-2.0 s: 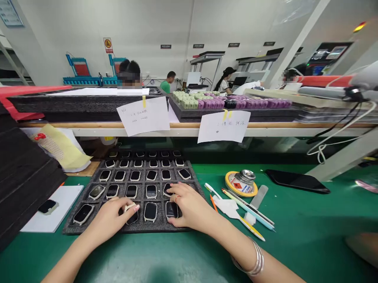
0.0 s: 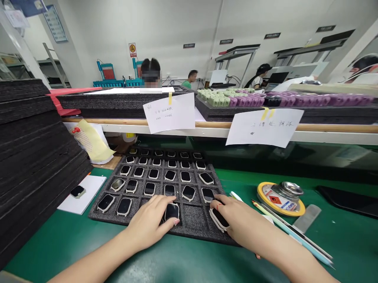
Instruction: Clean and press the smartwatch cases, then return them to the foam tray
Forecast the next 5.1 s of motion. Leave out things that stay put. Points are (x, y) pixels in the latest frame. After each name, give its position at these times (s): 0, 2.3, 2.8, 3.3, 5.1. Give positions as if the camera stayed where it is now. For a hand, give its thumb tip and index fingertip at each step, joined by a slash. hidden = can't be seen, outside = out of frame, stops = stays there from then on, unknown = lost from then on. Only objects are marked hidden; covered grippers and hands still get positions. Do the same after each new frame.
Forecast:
beige smartwatch case: (220, 217) hidden hidden (198, 217) (198, 212)
beige smartwatch case: (216, 221) hidden hidden (190, 219) (190, 214)

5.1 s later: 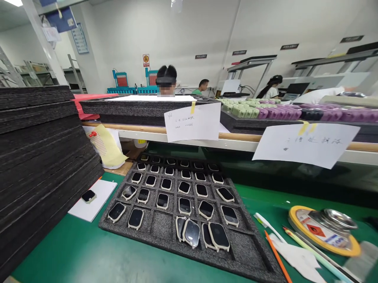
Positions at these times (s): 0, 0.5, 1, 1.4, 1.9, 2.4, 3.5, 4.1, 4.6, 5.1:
beige smartwatch case: (219, 235) (219, 235) (219, 235) (217, 233) (213, 231) (211, 233) (219, 224) (214, 222) (229, 237) (231, 237)
beige smartwatch case: (208, 235) (208, 235) (208, 235) (206, 234) (204, 232) (205, 236) (210, 224) (206, 219) (215, 232) (217, 233)
beige smartwatch case: (191, 233) (191, 233) (191, 233) (191, 233) (192, 229) (191, 202) (182, 199) (199, 216) (209, 230) (211, 231)
beige smartwatch case: (181, 228) (181, 228) (181, 228) (181, 228) (191, 238) (190, 212) (178, 203) (189, 213) (198, 230) (199, 231)

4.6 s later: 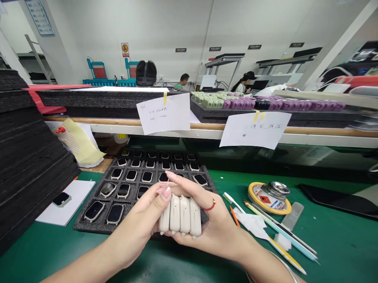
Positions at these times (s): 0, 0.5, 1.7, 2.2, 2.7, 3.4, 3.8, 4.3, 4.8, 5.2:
beige smartwatch case: (196, 217) (197, 216) (205, 221) (202, 219) (200, 219) (189, 213) (193, 218) (201, 218) stops
beige smartwatch case: (185, 215) (187, 215) (194, 220) (191, 218) (189, 217) (179, 211) (183, 217) (190, 217) stops
beige smartwatch case: (175, 213) (177, 214) (183, 219) (180, 217) (178, 215) (169, 213) (173, 219) (179, 216) stops
left hand: (174, 187)/(183, 190) (172, 186)/(183, 187) (210, 262)/(194, 199) (203, 251)/(191, 199) (199, 246)/(191, 198) (203, 235)/(189, 195) (196, 228)/(190, 202) (194, 239)/(182, 180) (207, 247)/(196, 210) (186, 222)/(191, 199)
right hand: (168, 228)/(168, 173) (171, 228)/(171, 169) (178, 262)/(180, 170) (177, 252)/(178, 168) (175, 248)/(175, 169) (170, 264)/(176, 172) (197, 188)/(171, 165) (165, 246)/(181, 160) (169, 240)/(184, 166) (170, 232)/(185, 164)

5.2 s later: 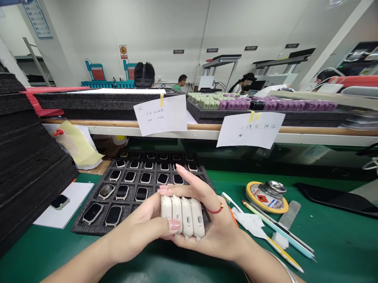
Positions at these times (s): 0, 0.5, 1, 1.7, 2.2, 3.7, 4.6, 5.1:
beige smartwatch case: (197, 219) (193, 220) (184, 220) (190, 219) (187, 212) (171, 207) stops
beige smartwatch case: (187, 217) (182, 218) (175, 217) (180, 220) (178, 207) (159, 209) (160, 212) (160, 212)
beige smartwatch case: (176, 214) (172, 214) (166, 216) (171, 223) (169, 205) (151, 208) (154, 214) (153, 213)
beige smartwatch case: (166, 211) (163, 211) (156, 214) (161, 227) (161, 204) (143, 204) (149, 211) (148, 209)
clear protective film: hidden hidden hidden hidden hidden (173, 169) (164, 181) (166, 180)
left hand: (182, 222)/(188, 200) (186, 219)/(186, 197) (200, 234)/(185, 193) (188, 225)/(189, 202) (194, 226)/(173, 178) (160, 196)/(180, 197) (166, 192)/(176, 195) (164, 193)/(177, 200)
right hand: (167, 232)/(180, 165) (166, 226)/(174, 171) (165, 226)/(161, 189) (180, 218)/(163, 172) (165, 222)/(175, 161) (177, 221)/(173, 211) (183, 218)/(174, 227) (173, 232)/(167, 207)

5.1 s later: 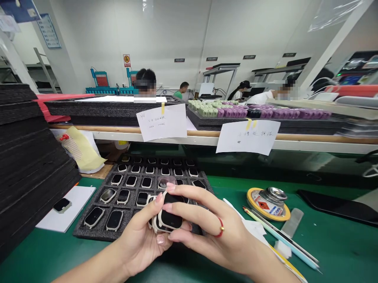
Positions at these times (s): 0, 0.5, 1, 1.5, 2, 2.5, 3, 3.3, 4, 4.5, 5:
beige smartwatch case: (172, 212) (174, 211) (176, 220) (178, 224) (176, 221) (179, 219) (174, 217) (197, 194) (191, 229) stops
beige smartwatch case: (161, 215) (163, 215) (166, 221) (167, 224) (165, 222) (168, 219) (161, 220) (169, 205) (173, 223) (175, 226) (177, 232)
beige smartwatch case: (155, 216) (156, 216) (158, 220) (159, 222) (157, 220) (160, 213) (156, 213) (160, 207) (162, 224) (164, 226) (165, 232)
beige smartwatch case: (150, 212) (150, 209) (151, 213) (152, 215) (150, 214) (153, 210) (151, 208) (152, 205) (156, 226) (159, 228) (159, 233)
clear protective film: (167, 184) (166, 184) (181, 170) (194, 188) (177, 218) hidden hidden hidden hidden hidden hidden
clear protective film: hidden hidden hidden hidden hidden hidden hidden hidden hidden (176, 225) (205, 204)
left hand: (165, 197)/(178, 203) (167, 201)/(179, 204) (166, 206)/(184, 202) (166, 209)/(186, 207) (164, 209)/(179, 205) (171, 204)/(175, 202) (162, 201)/(185, 211) (170, 193)/(172, 191) (168, 190)/(182, 214) (171, 195)/(182, 217) (176, 198)/(191, 222)
right hand: (173, 235)/(168, 210) (173, 214)/(167, 198) (202, 186)/(188, 177) (203, 203)/(202, 205) (189, 248)/(175, 249) (169, 240)/(170, 200) (173, 236)/(169, 199) (195, 208)/(190, 189) (179, 242)/(187, 228) (175, 244)/(180, 237) (223, 200)/(224, 208)

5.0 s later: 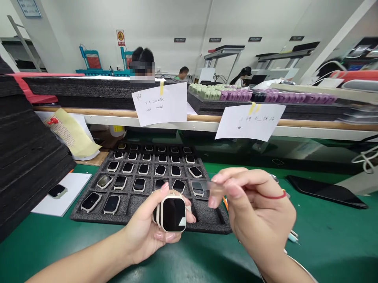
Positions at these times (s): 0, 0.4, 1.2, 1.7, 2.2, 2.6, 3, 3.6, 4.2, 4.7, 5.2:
beige smartwatch case: (174, 215) (172, 217) (172, 215) (184, 220) (187, 219) (208, 208) (208, 213) stops
beige smartwatch case: (161, 215) (159, 217) (161, 217) (166, 208) (168, 212) (157, 191) (170, 203) (174, 211) (173, 214) (173, 213) (179, 213)
beige smartwatch case: (156, 215) (154, 216) (156, 216) (157, 204) (161, 206) (152, 198) (157, 207) (160, 217) (158, 218) (158, 218) (162, 217)
left hand: (173, 182)/(187, 205) (171, 183)/(186, 207) (168, 183)/(181, 206) (170, 188)/(180, 204) (175, 186)/(184, 207) (160, 174)/(167, 183) (165, 178)/(178, 197) (169, 180)/(190, 200) (166, 181)/(189, 202) (164, 183)/(187, 204) (171, 185)/(180, 203)
right hand: (222, 182)/(224, 190) (212, 186)/(214, 187) unknown

